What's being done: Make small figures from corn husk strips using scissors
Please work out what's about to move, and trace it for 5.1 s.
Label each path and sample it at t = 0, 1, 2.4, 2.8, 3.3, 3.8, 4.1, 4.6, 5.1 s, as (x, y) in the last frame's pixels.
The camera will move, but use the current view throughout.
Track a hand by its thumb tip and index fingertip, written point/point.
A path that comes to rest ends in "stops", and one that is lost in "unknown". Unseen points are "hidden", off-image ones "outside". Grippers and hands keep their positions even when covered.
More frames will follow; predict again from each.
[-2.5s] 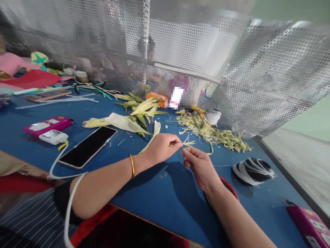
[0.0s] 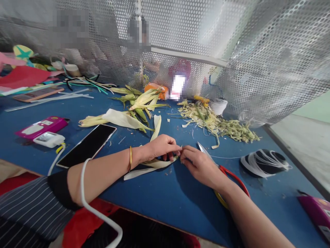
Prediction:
bundle of pale corn husk strips: (157, 165) (160, 166) (163, 165) (168, 164) (168, 164) (166, 164) (161, 164) stops
left hand: (187, 150)/(178, 154) (182, 159)/(180, 159) (178, 154)/(181, 154) (181, 150)/(183, 152) (180, 150)/(182, 151) (181, 150)/(183, 151) (175, 147)/(177, 150) (172, 145)/(171, 148) (181, 145)/(178, 147)
right hand: (186, 159)/(182, 165) (188, 146)/(184, 145) (185, 152)/(181, 151) (183, 153)/(181, 151) (185, 152)/(182, 149) (184, 151)/(186, 156) (188, 154)/(189, 160) (182, 157)/(183, 164) (181, 156)/(183, 162)

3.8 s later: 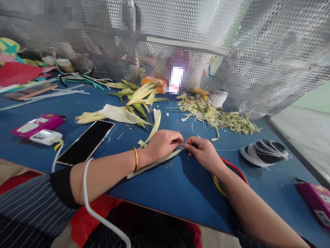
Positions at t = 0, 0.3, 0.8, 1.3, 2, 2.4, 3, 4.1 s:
bundle of pale corn husk strips: (165, 158) (161, 158) stops
left hand: (180, 143)/(182, 145) (174, 141)/(177, 143) (171, 139)/(170, 142) (180, 138)/(177, 141) (180, 141)/(175, 143) (184, 142)/(178, 143) (182, 146)/(180, 147) (183, 144)/(181, 144)
right hand: (183, 144)/(185, 150) (188, 147)/(189, 153) (181, 150)/(183, 157) (180, 149)/(183, 155) (182, 150)/(184, 157) (182, 144)/(184, 150) (187, 138)/(183, 136) (182, 144)/(182, 147)

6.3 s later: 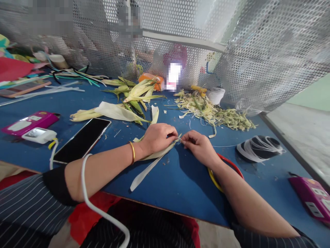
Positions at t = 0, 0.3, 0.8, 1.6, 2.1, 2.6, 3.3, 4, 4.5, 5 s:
bundle of pale corn husk strips: (160, 154) (158, 152) (157, 155) (159, 154) (158, 146) (163, 144) (149, 101) (153, 104) stops
scissors with red and yellow handles: (220, 161) (220, 161) (220, 161) (220, 161) (220, 161) (220, 161) (208, 157) (198, 162) (172, 160) (173, 160)
thin white thread: (222, 146) (222, 146) (219, 147) (223, 146) (242, 146) (249, 149) (218, 147) stops
left hand: (176, 136)/(175, 138) (170, 133)/(168, 135) (177, 134)/(173, 136) (182, 133)/(175, 132) (186, 126)/(181, 134) (189, 124)/(180, 131) (161, 101)/(160, 103) (162, 104)/(161, 107) stops
right hand: (183, 141)/(183, 144) (183, 147)/(182, 150) (176, 147)/(177, 151) (178, 141)/(180, 145) (191, 136)/(191, 138) (190, 141)/(187, 141) (216, 166)/(210, 155) (215, 178)/(190, 157) (210, 165)/(162, 158) (204, 161)/(165, 160)

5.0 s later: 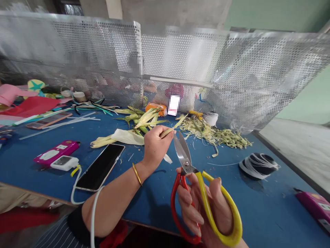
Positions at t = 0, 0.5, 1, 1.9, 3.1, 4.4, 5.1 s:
bundle of pale corn husk strips: (168, 132) (169, 135) (170, 134) (165, 150) (165, 147) (188, 168) (197, 156)
scissors with red and yellow handles: (191, 176) (190, 175) (190, 176) (208, 179) stops
left hand: (172, 131)/(172, 135) (172, 133)/(173, 138) (173, 135)/(172, 142) (172, 127)/(179, 131) (167, 125)/(177, 128) (179, 139)/(187, 144) (196, 153)/(201, 170)
right hand: (214, 176)/(184, 177) (201, 168)/(178, 169) (197, 170)/(178, 171) (176, 169)/(166, 160) (183, 158)/(181, 154) (197, 158)/(192, 154) (204, 151)/(203, 153)

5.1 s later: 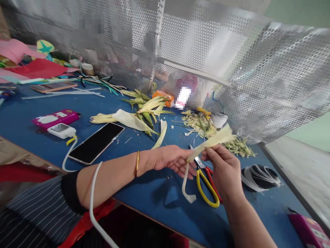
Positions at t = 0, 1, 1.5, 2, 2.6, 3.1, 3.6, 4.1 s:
bundle of pale corn husk strips: (196, 153) (195, 156) (181, 142) (181, 145) (186, 148) (187, 150) (184, 149) (188, 157)
left hand: (195, 150)/(197, 168) (192, 163)/(197, 167) (192, 140)/(191, 148) (190, 139)/(192, 139) (198, 154)/(194, 155) (194, 155)/(195, 158) (196, 146)/(194, 152) (196, 164)/(197, 170)
right hand: (206, 150)/(203, 151) (195, 147)/(199, 156) (185, 153)/(180, 157) (181, 153)/(181, 160) (197, 150)/(193, 142) (201, 148)/(195, 150) (202, 150)/(197, 153) (188, 147)/(187, 154)

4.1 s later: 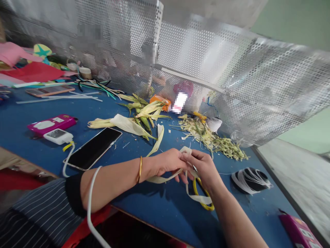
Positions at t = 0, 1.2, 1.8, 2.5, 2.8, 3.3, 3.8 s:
bundle of pale corn husk strips: (185, 162) (187, 151) (190, 155) (188, 160) (191, 162) (188, 158) (189, 156)
left hand: (193, 169)/(194, 174) (187, 147)/(189, 152) (189, 150)/(192, 155) (191, 158)/(192, 164) (196, 165)/(196, 171) (190, 160)/(193, 166) (189, 155)/(192, 161)
right hand: (185, 152)/(184, 159) (196, 153)/(192, 156) (188, 153)/(189, 161) (199, 154)/(196, 150) (198, 150)/(194, 155) (195, 153)/(192, 149) (204, 158)/(202, 160)

